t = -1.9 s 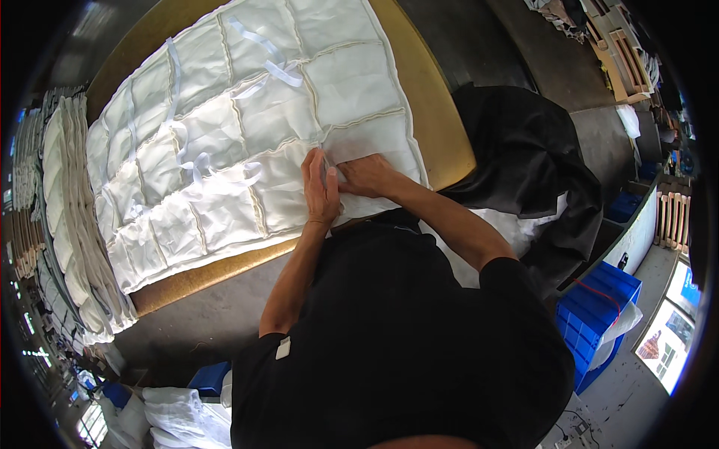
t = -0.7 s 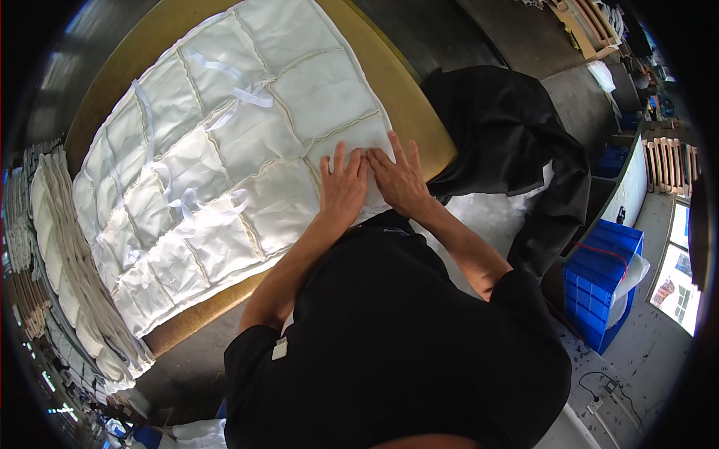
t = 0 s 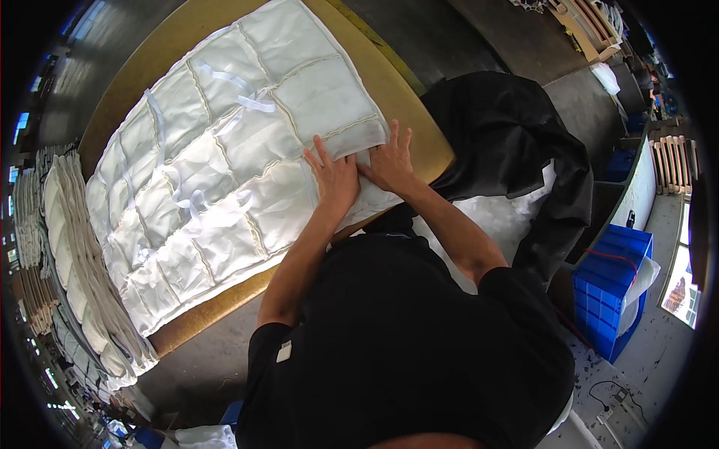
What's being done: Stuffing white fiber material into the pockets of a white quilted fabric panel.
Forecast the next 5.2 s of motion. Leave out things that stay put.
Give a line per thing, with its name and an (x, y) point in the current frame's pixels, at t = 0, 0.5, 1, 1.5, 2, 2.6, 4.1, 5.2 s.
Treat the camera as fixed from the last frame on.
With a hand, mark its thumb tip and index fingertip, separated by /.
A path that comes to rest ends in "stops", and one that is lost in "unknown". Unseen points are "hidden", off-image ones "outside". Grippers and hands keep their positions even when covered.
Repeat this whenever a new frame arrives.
white quilted fabric panel: (222, 157) (223, 156) (222, 157) (220, 157) (222, 158) (225, 153) (244, 143) (255, 138)
left hand: (351, 169)/(350, 147) (349, 175)/(350, 155) (348, 188)/(354, 168) (298, 186)/(299, 169) (307, 172)/(306, 152) (349, 163)/(346, 139) (370, 173)/(368, 145) (377, 182)/(386, 179)
right hand: (361, 162)/(370, 139) (357, 168)/(367, 137) (363, 174)/(372, 142) (331, 187)/(336, 166) (330, 202)/(328, 172) (346, 160)/(353, 137) (431, 210)/(436, 199) (404, 176)/(395, 169)

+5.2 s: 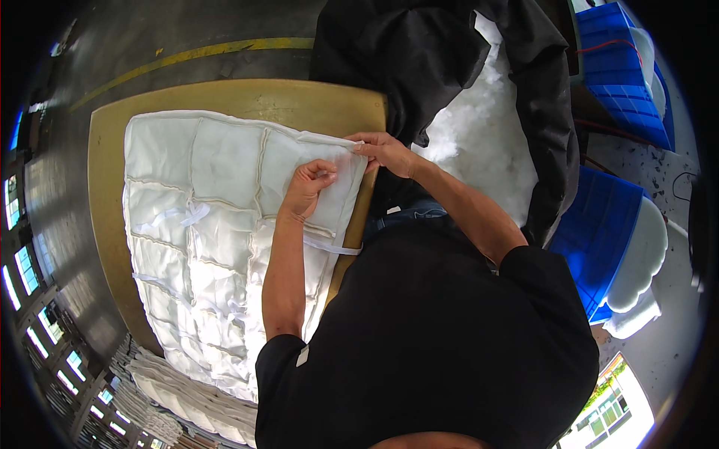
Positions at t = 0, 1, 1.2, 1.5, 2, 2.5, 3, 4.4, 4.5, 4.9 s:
left hand: (337, 177)/(341, 167) (339, 190)/(348, 178) (338, 189)/(347, 173) (326, 181)/(329, 165) (325, 176)/(327, 158) (329, 179)/(335, 154) (330, 176)/(339, 161) (326, 172)/(307, 146) (326, 171)/(309, 146) (305, 175)/(289, 153)
right hand: (355, 146)/(343, 145) (356, 149)/(344, 146) (355, 148)/(343, 146) (357, 145)/(343, 144) (355, 145)/(342, 144) (363, 148)/(357, 128) (334, 140)/(320, 133) (423, 154)/(419, 138) (445, 150)/(449, 125) (397, 181)/(404, 161)

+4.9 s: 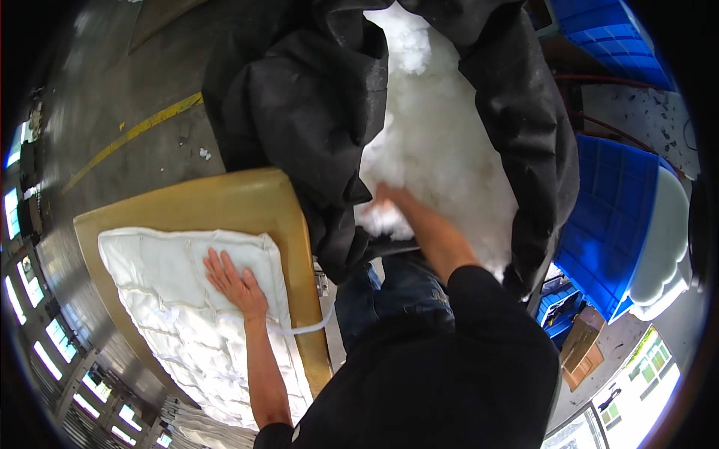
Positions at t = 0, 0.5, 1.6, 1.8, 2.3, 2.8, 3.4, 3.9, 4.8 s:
clump of white fiber stuffing: (385, 219) (422, 191) (524, 178) (535, 179) (329, 253) (222, 322) (229, 328) (233, 318) (233, 327)
left hand: (244, 269)/(223, 251) (252, 264)/(236, 246) (468, 237)/(462, 183) (429, 199)/(424, 182) (261, 323)/(243, 321) (277, 361)/(264, 358) (225, 336)/(209, 329) (196, 302)/(179, 290) (210, 317)/(197, 312)
right hand: (369, 213)/(374, 185) (432, 176)/(427, 178) (535, 175)/(507, 137) (545, 179)/(516, 136) (370, 240)/(301, 208) (243, 312)/(205, 325) (251, 328)/(210, 327) (259, 324)/(222, 322) (248, 335)/(206, 323)

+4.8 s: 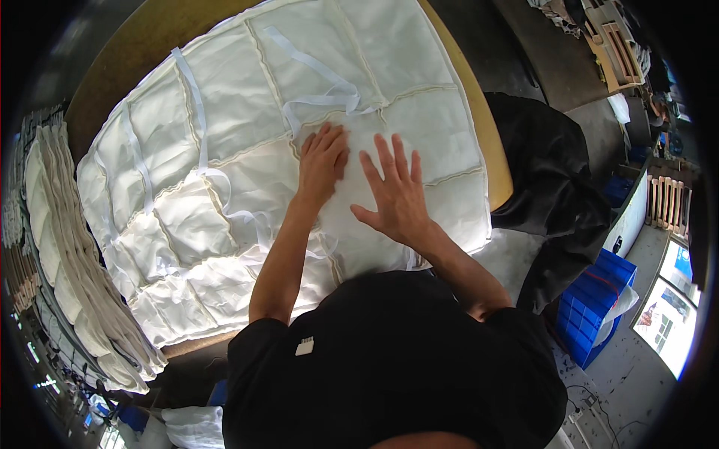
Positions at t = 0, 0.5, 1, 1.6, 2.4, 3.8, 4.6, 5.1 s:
clump of white fiber stuffing: (355, 185) (351, 183) (351, 181) (354, 190) (354, 176) (343, 151) (349, 161) (347, 163)
left hand: (345, 148)/(350, 131) (320, 143)/(333, 126) (323, 152)/(340, 126) (340, 155)/(350, 141) (348, 197)/(335, 170) (370, 217)/(359, 187) (319, 133)/(322, 119) (298, 115)/(315, 112)
right hand: (357, 207)/(360, 153) (361, 203)/(349, 164) (365, 203)/(351, 163) (355, 185)/(355, 171) (352, 175)/(349, 164) (331, 177)/(340, 174) (354, 185)/(345, 167) (343, 177)/(346, 155)

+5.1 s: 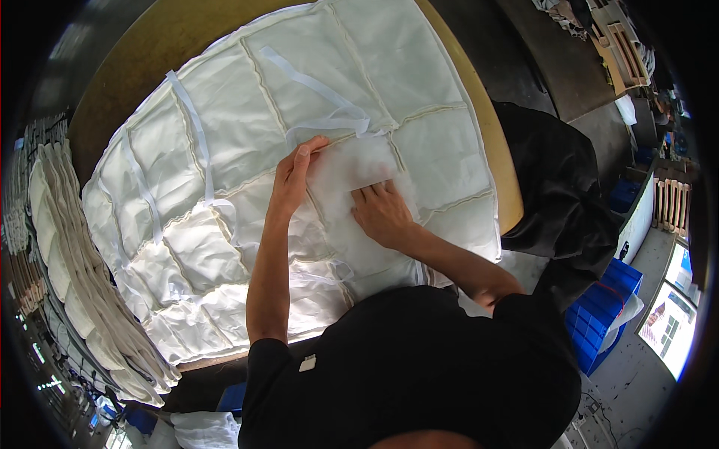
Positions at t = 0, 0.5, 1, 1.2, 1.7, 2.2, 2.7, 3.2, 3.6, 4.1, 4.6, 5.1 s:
white quilted fabric panel: (253, 202) (263, 201) (263, 201) (263, 201) (263, 201) (263, 201) (263, 201) (265, 199) (268, 216) (266, 215) (270, 213) (273, 221)
clump of white fiber stuffing: (357, 193) (362, 204) (366, 209) (354, 196) (346, 170) (345, 165) (345, 161) (346, 161) (377, 201) (382, 204) (378, 196) (377, 216)
left hand: (307, 147)/(324, 141) (337, 185)/(333, 157) (350, 209)/(353, 176) (336, 240)/(323, 212) (356, 202)/(353, 199) (356, 200)/(354, 195) (356, 198)/(355, 191) (359, 194)/(353, 189) (376, 213)/(359, 208) (366, 223)/(356, 214) (363, 211)/(351, 198) (360, 211)/(353, 207)
right hand: (354, 206)/(356, 183) (377, 243)/(364, 211) (385, 239)/(364, 215) (380, 227)/(359, 220) (362, 176)/(341, 169) (354, 162)/(335, 154) (351, 157)/(334, 155) (348, 156)/(329, 155) (369, 194)/(355, 200) (363, 209)/(345, 215) (354, 187)/(340, 185) (401, 228)/(397, 209)

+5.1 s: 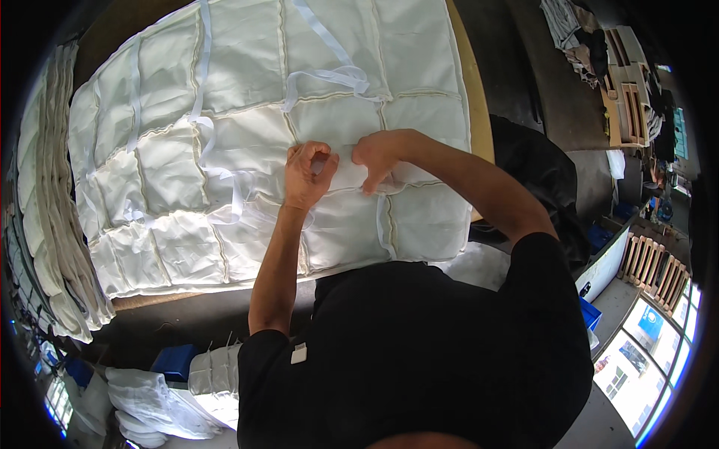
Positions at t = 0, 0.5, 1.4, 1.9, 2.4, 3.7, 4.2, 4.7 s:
left hand: (335, 158)/(329, 153) (342, 163)/(336, 156) (312, 187)/(314, 183) (328, 188)/(330, 183) (336, 187)/(336, 170) (331, 150)/(323, 132) (329, 175)/(328, 149) (315, 175)/(301, 150)
right hand: (371, 184)/(371, 168) (378, 188)/(377, 172) (365, 172)/(370, 166) (356, 185)/(367, 183) (362, 184)/(355, 162) (344, 158)/(346, 140) (347, 166)/(346, 147) (320, 154)/(313, 142)

